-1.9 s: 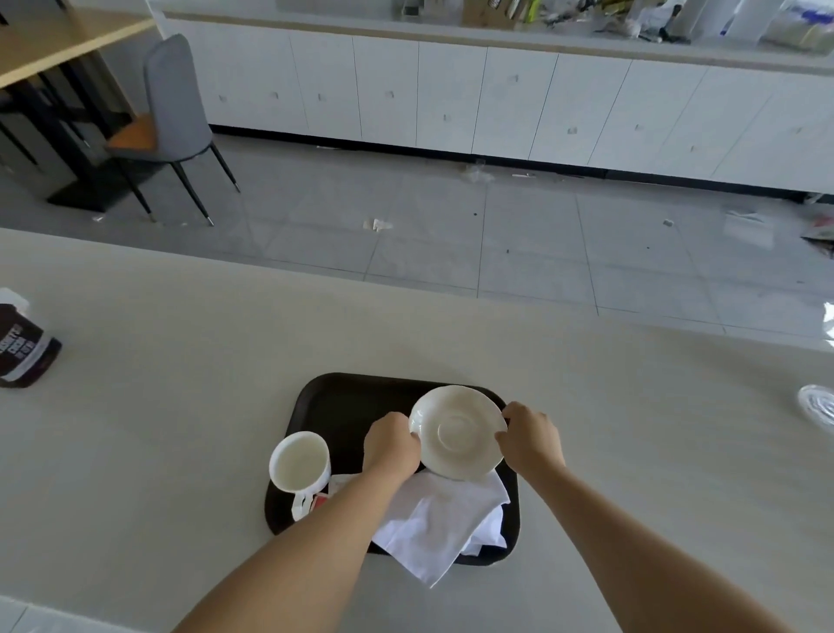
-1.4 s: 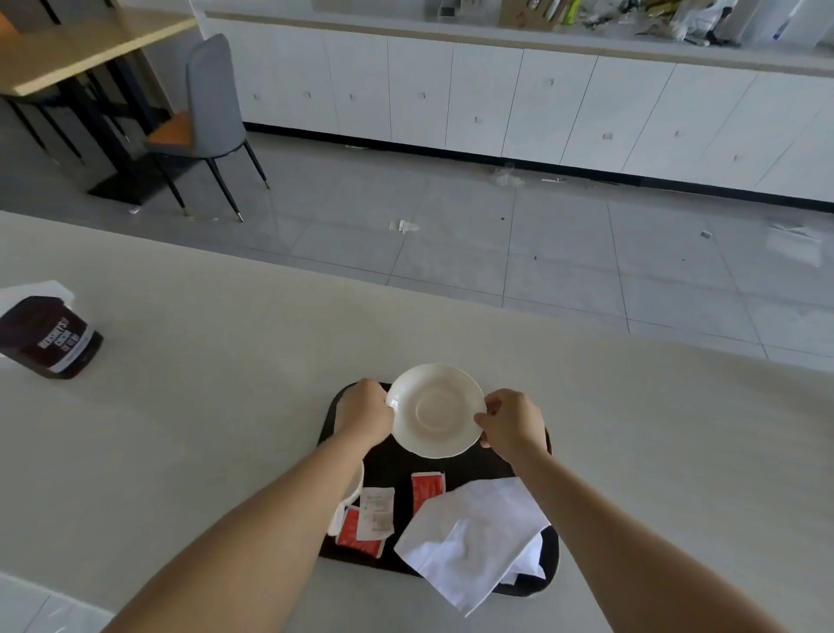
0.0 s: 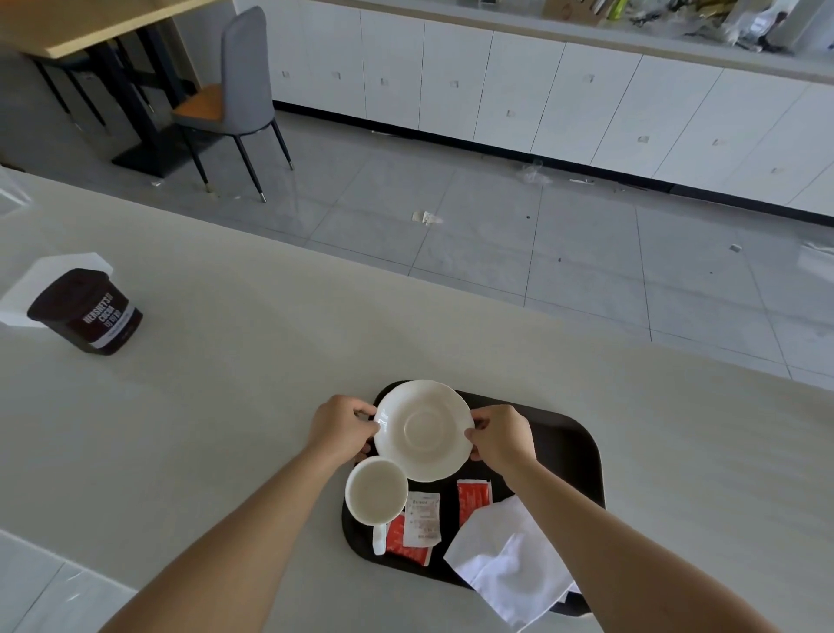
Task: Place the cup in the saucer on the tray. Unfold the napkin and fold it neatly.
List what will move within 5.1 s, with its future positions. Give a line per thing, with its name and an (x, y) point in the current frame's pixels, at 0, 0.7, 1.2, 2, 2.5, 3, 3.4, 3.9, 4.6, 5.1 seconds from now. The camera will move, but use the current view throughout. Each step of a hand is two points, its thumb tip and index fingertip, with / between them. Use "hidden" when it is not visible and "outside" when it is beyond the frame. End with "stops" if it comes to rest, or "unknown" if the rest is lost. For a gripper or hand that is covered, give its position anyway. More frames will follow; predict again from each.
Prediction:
white cup: (377, 492) (377, 492) (377, 492) (395, 453) (427, 416) stops
white cloth napkin: (512, 561) (512, 561) (512, 561) (512, 561) (512, 561) (512, 561) (512, 561) (512, 561) (529, 554) (713, 573)
left hand: (371, 427)/(380, 414) (358, 434)/(364, 423) (329, 451)/(332, 432) (329, 453)/(332, 428) (329, 455)/(333, 428) (329, 457)/(332, 428) (328, 457)/(332, 428) (332, 461)/(329, 430) (474, 552)/(480, 527) (638, 545)/(660, 545)
right hand: (474, 431)/(461, 418) (462, 441)/(464, 429) (392, 517)/(408, 521) (396, 493)/(406, 513) (422, 449)/(422, 464) (412, 446)/(413, 462) (406, 446)/(408, 459) (441, 465)/(449, 458) (562, 534)/(574, 513) (770, 554)/(774, 542)

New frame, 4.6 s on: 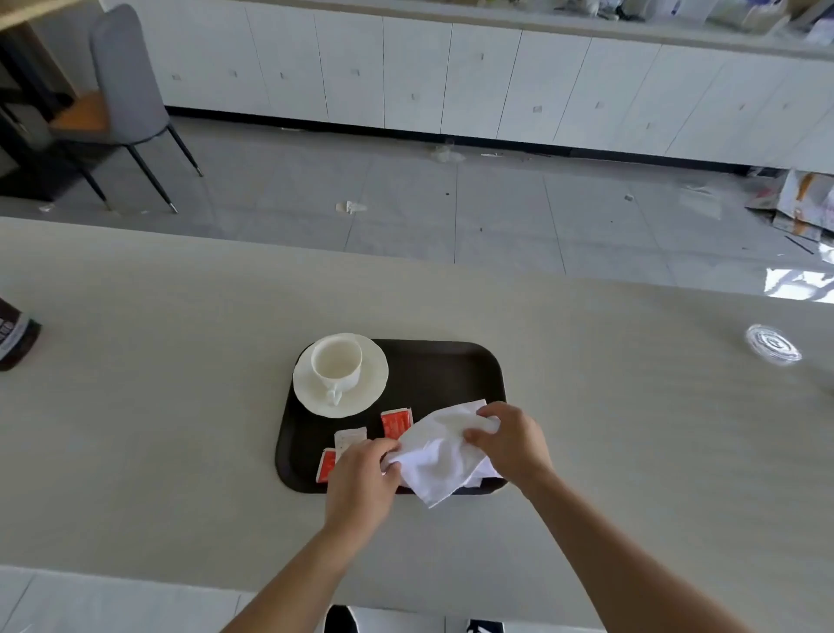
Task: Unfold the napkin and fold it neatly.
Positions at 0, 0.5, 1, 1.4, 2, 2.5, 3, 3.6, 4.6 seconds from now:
white cloth napkin: (440, 452) (579, 414) (704, 502) (710, 501) (713, 469) (737, 511) (713, 525) (694, 469) (691, 470)
left hand: (394, 461)/(397, 441) (498, 403)/(511, 397) (641, 519)/(636, 520) (565, 483)/(583, 470) (575, 448)/(570, 443) (606, 502)/(590, 505) (628, 479)/(616, 486) (571, 454)/(581, 435) (573, 364)/(589, 355)
right hand: (465, 429)/(476, 413) (596, 390)/(595, 379) (762, 491)/(729, 467) (746, 454)/(749, 444) (782, 464)/(800, 508) outside/(811, 502) (774, 477)/(756, 461) (751, 432)/(768, 411) (723, 487)/(705, 455)

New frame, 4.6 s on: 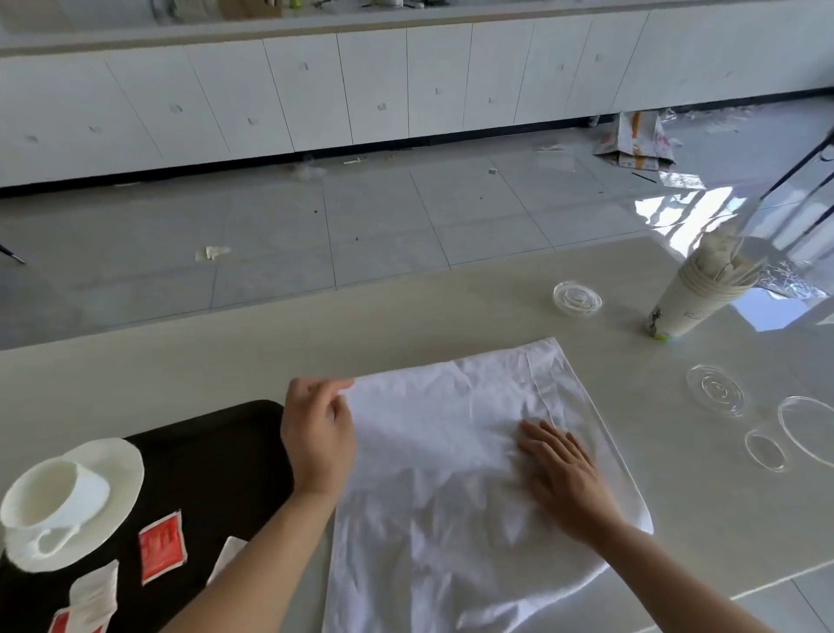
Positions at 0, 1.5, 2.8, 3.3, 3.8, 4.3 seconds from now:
white cloth napkin: (469, 486) (456, 485) (459, 486) (461, 474) (459, 475) (452, 477)
left hand: (334, 403)/(346, 388) (406, 461)/(394, 416) outside (345, 621)/(347, 622) (336, 594)/(340, 601) (331, 593)/(331, 591)
right hand: (533, 476)/(520, 442) (619, 468)/(626, 447) (593, 569)/(584, 540) (617, 589)/(602, 543) (625, 584)/(630, 582) (631, 598)/(647, 601)

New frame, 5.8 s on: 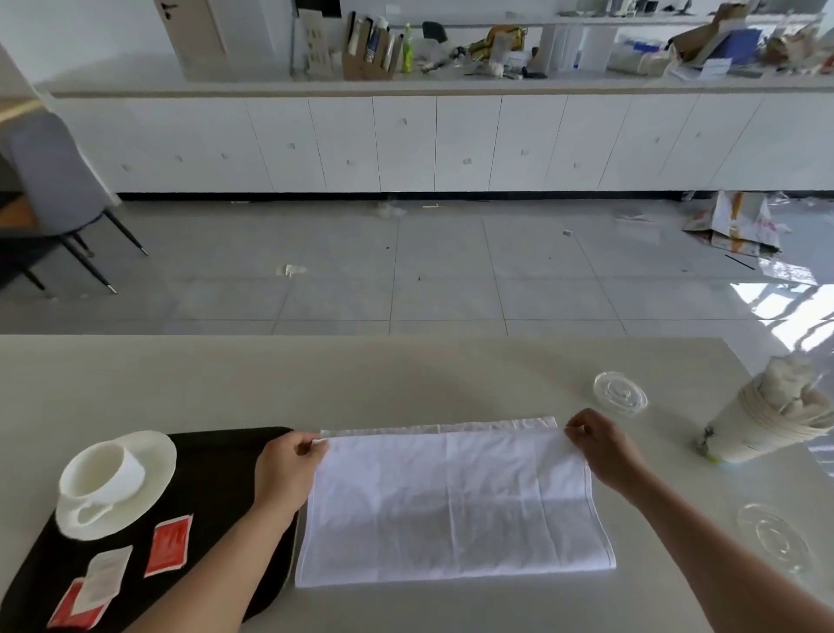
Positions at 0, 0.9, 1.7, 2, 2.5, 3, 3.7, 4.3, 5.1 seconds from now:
white cloth napkin: (451, 502) (448, 491) (455, 517) (464, 526) (472, 536) (481, 544) (522, 522) (546, 532) (564, 536)
left hand: (326, 443)/(324, 444) (386, 526)/(371, 485) (388, 555)/(371, 505) (353, 610)/(333, 556) (320, 602)/(316, 614) (374, 555)/(374, 560) (553, 578)/(568, 564) (611, 617)/(626, 610) (550, 558)/(541, 523)
right hand: (570, 432)/(569, 438) (473, 506)/(479, 459) (523, 549)/(528, 496) (531, 566)/(536, 511) (539, 572)/(544, 519) (541, 561)/(546, 518) (515, 459)/(512, 431) (581, 472)/(568, 456) (622, 502)/(616, 477)

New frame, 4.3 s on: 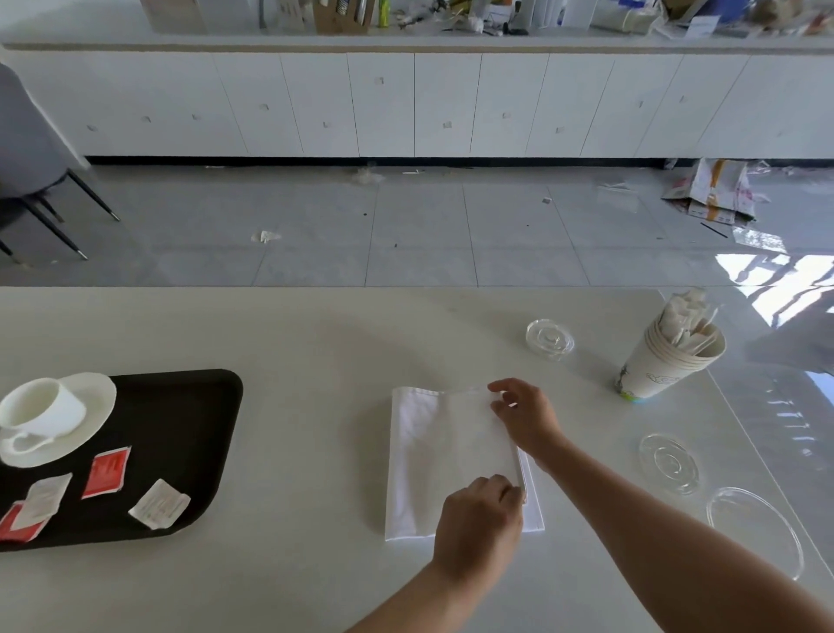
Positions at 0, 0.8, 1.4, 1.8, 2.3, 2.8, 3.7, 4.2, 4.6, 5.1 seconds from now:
white cloth napkin: (456, 456) (471, 458) (417, 471) (417, 471) (417, 471) (417, 471) (416, 497) (418, 490) (417, 482) (419, 479)
left hand: (503, 523)/(514, 516) (455, 476)/(453, 448) (416, 467)/(387, 426) (410, 521)/(385, 467) (395, 539)/(386, 480) (340, 536)/(340, 550) (342, 517)/(339, 522) (347, 488)/(347, 478) (350, 472)/(347, 469) (349, 459)/(345, 467)
right hand: (497, 405)/(487, 392) (532, 431)/(531, 410) (465, 502)/(488, 452) (435, 466)/(457, 418) (439, 483)/(443, 439) (458, 563)/(460, 512) (478, 488)/(476, 482) (469, 455)/(472, 455) (475, 447)/(475, 449) (477, 452)/(475, 446)

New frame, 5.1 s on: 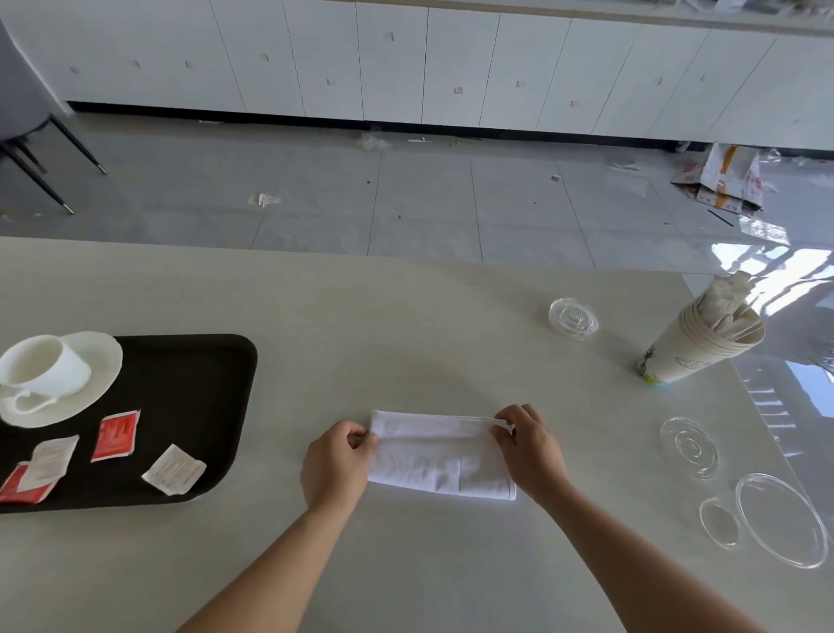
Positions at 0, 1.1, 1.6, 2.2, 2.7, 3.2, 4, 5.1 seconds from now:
white cloth napkin: (440, 454) (430, 455) (430, 455) (430, 455) (426, 460) (426, 466) (425, 465) (459, 461)
left hand: (371, 432)/(367, 439) (416, 458)/(405, 412) (414, 459)/(400, 415) (361, 483)/(331, 483) (360, 474)/(349, 484) (360, 492)/(361, 488) (357, 476)/(359, 473) (495, 538)/(488, 523)
right hand: (500, 429)/(498, 423) (445, 447)/(473, 407) (443, 447)/(471, 407) (460, 482)/(484, 445) (454, 489)/(483, 445) (406, 445)/(416, 418) (496, 459)/(507, 434) (507, 451)/(501, 463)

